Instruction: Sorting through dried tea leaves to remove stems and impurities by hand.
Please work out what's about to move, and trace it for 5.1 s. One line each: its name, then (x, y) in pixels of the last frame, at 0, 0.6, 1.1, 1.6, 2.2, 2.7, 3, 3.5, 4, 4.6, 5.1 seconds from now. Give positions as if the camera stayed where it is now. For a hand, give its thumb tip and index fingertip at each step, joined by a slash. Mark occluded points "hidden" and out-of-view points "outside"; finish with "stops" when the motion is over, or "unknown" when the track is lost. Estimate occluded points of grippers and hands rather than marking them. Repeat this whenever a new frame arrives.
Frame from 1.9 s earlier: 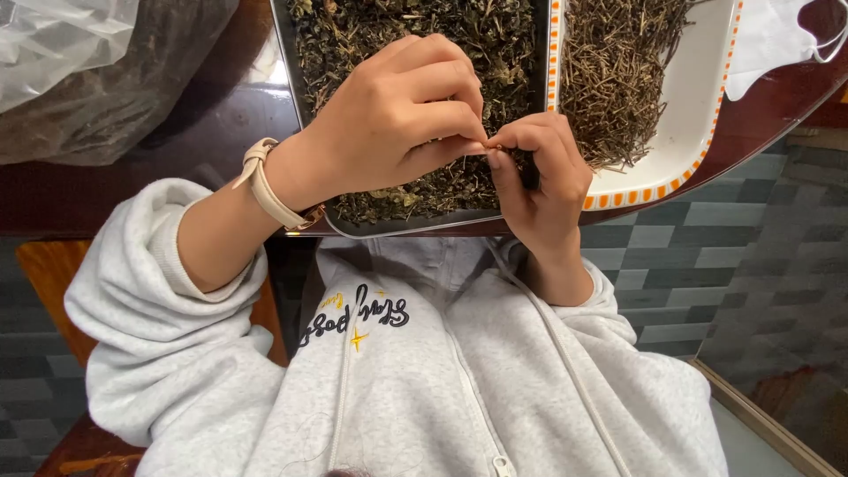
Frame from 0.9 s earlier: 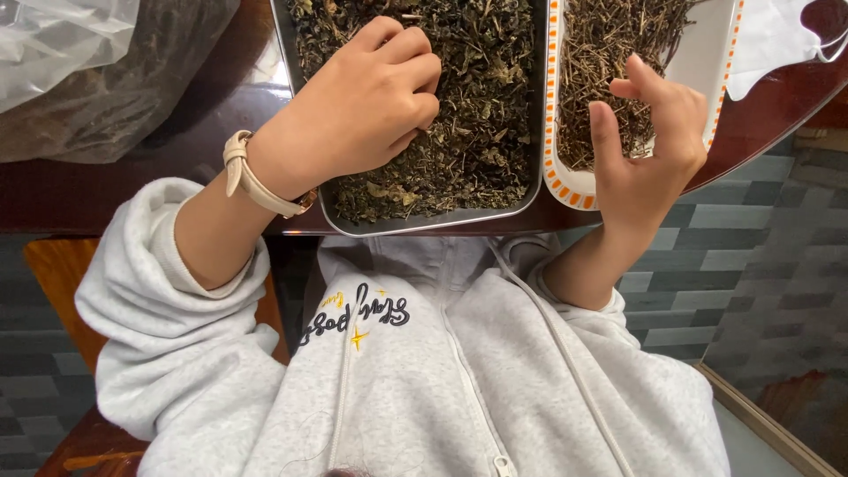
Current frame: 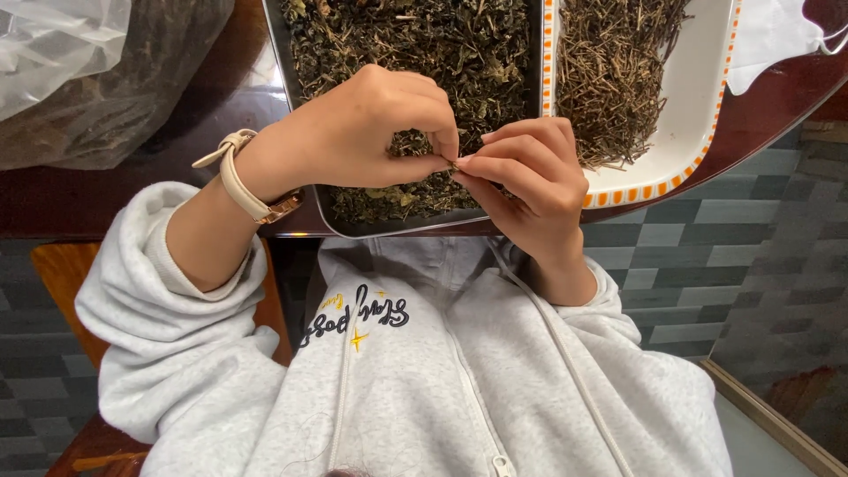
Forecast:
small tea sprig: (453, 164) (481, 158) (468, 164) (461, 155) hidden hidden hidden hidden hidden hidden hidden
thin tea stem: hidden hidden hidden hidden (457, 139) (458, 133) (458, 132) (467, 139) (471, 152) (476, 156) hidden
left hand: (447, 157)/(446, 161) (439, 140)/(439, 146) (470, 170)/(465, 156) (454, 148)/(456, 142) (459, 113)/(442, 121) (457, 107)/(435, 119) (454, 107)/(432, 120) (462, 128)/(444, 128) (475, 149)/(456, 146) (480, 163)/(469, 158) (473, 121)/(457, 126)
right hand: (455, 167)/(464, 167) (488, 160)/(493, 158) (469, 160)/(477, 163) (466, 157)/(476, 162) (461, 145)/(467, 152) (460, 139)/(465, 141) (458, 136)/(466, 144) (470, 144)/(478, 155) (468, 155)/(481, 156) (469, 156)/(480, 161) (611, 93)/(618, 89)

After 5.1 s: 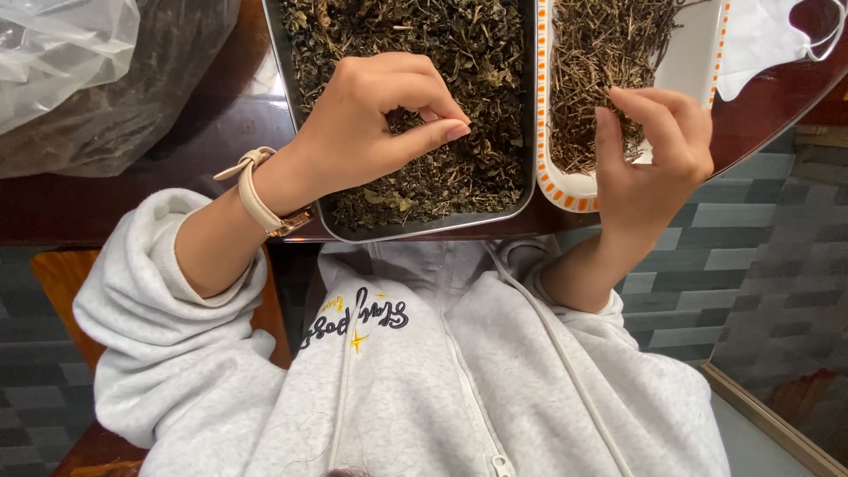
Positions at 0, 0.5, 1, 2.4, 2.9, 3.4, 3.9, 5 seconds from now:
left hand: (470, 126)/(456, 131) (471, 122)/(455, 124) (460, 120)/(451, 123) (433, 160)/(408, 161) (454, 139)/(440, 133) (457, 140)/(442, 135) (459, 145)/(445, 141) (402, 100)/(390, 26)
right hand: (605, 99)/(612, 95) (463, 175)/(462, 180) (441, 161)/(451, 165) (449, 159)/(467, 165) (478, 146)/(482, 152) (478, 145)/(485, 142) (473, 147)/(475, 147) (603, 80)/(612, 69)

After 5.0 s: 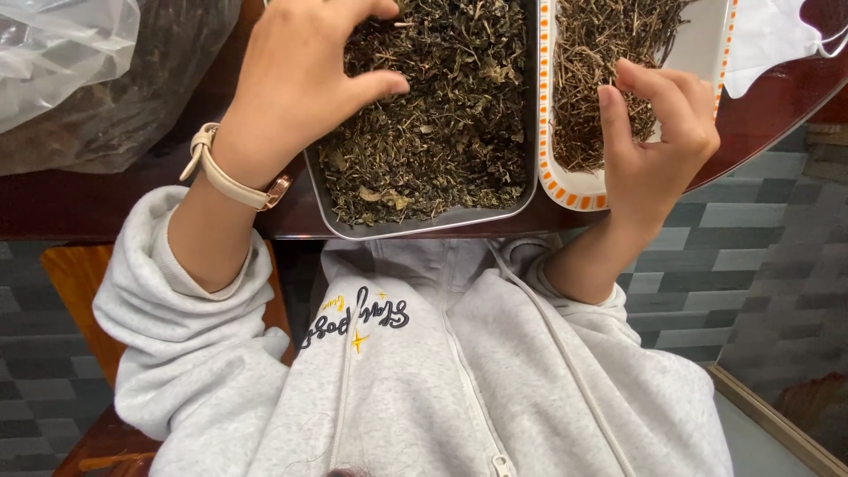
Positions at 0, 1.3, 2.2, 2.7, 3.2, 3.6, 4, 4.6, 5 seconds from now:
pinch of dried tea leaves: hidden (452, 137) (447, 133) (459, 144) (458, 150) (452, 142) (456, 145) (456, 152) (448, 160)
left hand: (405, 98)/(393, 23) (434, 139)/(458, 126) (440, 143)/(449, 130) (443, 149)/(451, 144) (447, 153)/(450, 148) (448, 153)/(449, 148) (446, 153)/(448, 149) (448, 152)/(450, 152) (437, 152)/(447, 158)
right hand: (609, 78)/(619, 67) (468, 160)/(475, 147) (449, 144)/(444, 147) (469, 145)/(475, 149) (489, 142)/(490, 159) (466, 154)/(450, 149) (459, 151)/(462, 155) (494, 151)/(500, 155) (493, 151)/(500, 154)

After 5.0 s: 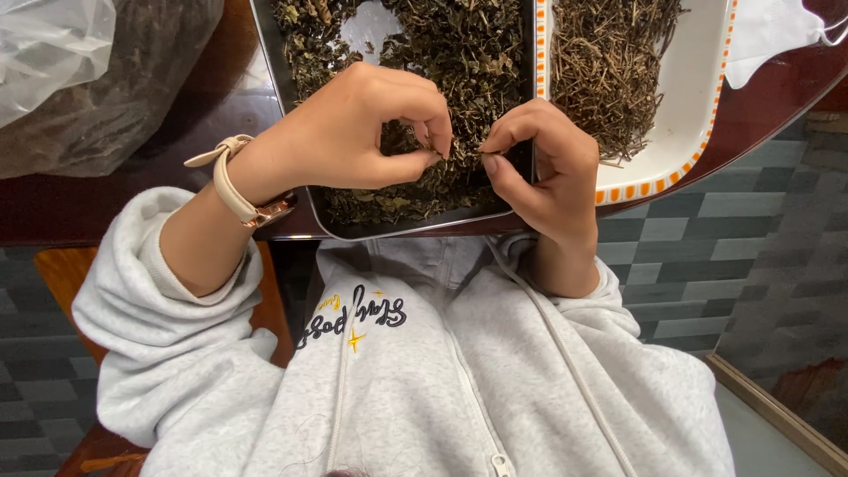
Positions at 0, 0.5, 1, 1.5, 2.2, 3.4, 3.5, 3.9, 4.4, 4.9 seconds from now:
short brown tea stem: (482, 154) (481, 155) (557, 131) hidden hidden hidden hidden hidden hidden hidden
left hand: (428, 149)/(439, 155) (451, 144)/(443, 144) (449, 130)/(443, 128) (455, 169)/(454, 173) (444, 210)/(466, 148) (429, 173)/(445, 116) (425, 175)/(445, 123) (428, 133)/(445, 126) (446, 107)/(466, 108) (437, 83)/(451, 78)
right hand: (486, 147)/(493, 149) (482, 147)/(492, 152) (565, 125)/(574, 131) (503, 158)/(514, 159) (454, 196)/(457, 193) (615, 89)/(615, 87) (608, 89)/(611, 88) (572, 103)/(574, 101) (498, 142)/(499, 140) (442, 153)/(443, 141)

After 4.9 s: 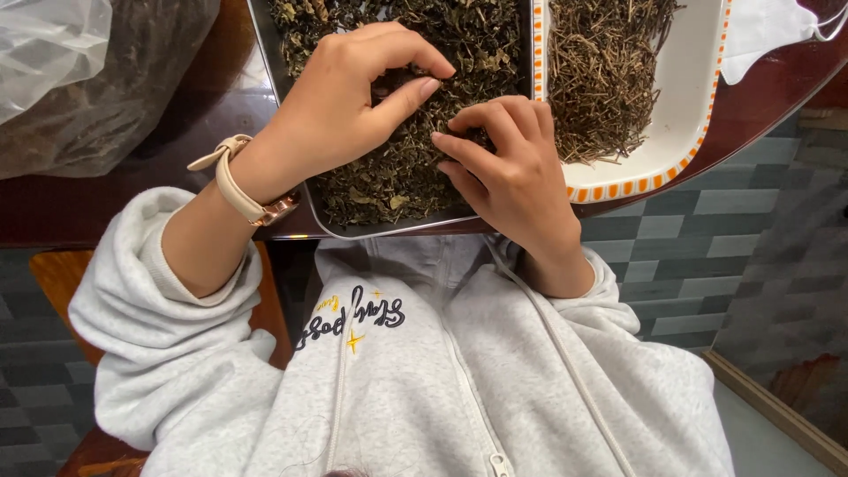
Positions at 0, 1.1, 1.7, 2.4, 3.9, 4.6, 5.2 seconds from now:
dark tea sprig: hidden (461, 135) (467, 145) (486, 142) hidden hidden hidden
left hand: (433, 81)/(447, 76) (452, 123)/(427, 122) (463, 139)/(440, 140) (469, 159)/(456, 151) (440, 111)/(423, 108) (441, 98)/(426, 99) (452, 139)/(439, 141)
right hand: (439, 151)/(441, 139) (469, 142)/(467, 141) (470, 149)/(478, 140) (497, 136)/(504, 143) (433, 155)/(441, 152) (445, 140)/(455, 148) (486, 143)/(493, 128)

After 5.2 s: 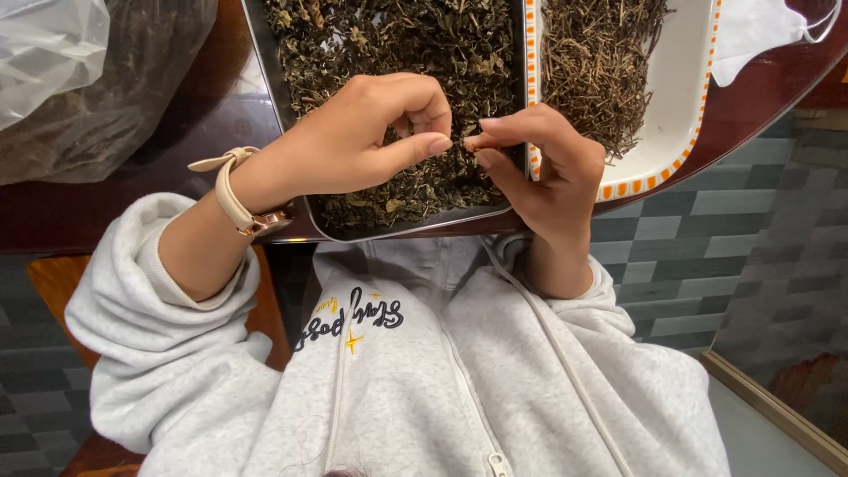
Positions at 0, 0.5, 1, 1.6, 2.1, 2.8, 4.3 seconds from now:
dried tea leaf with stem: (469, 143) (460, 149) (472, 149) (460, 166) (481, 157) (481, 156) hidden
left hand: (447, 140)/(434, 142) (450, 154)/(440, 157) (452, 152)/(442, 154) (445, 163)/(441, 164) (458, 164)/(457, 144) (453, 159)/(454, 131) (366, 78)/(407, 70)
right hand: (480, 144)/(486, 129) (480, 143)/(474, 148) (488, 144)/(492, 149) (466, 163)/(473, 164) (488, 154)/(496, 151) (496, 138)/(491, 143) (415, 208)/(381, 174)

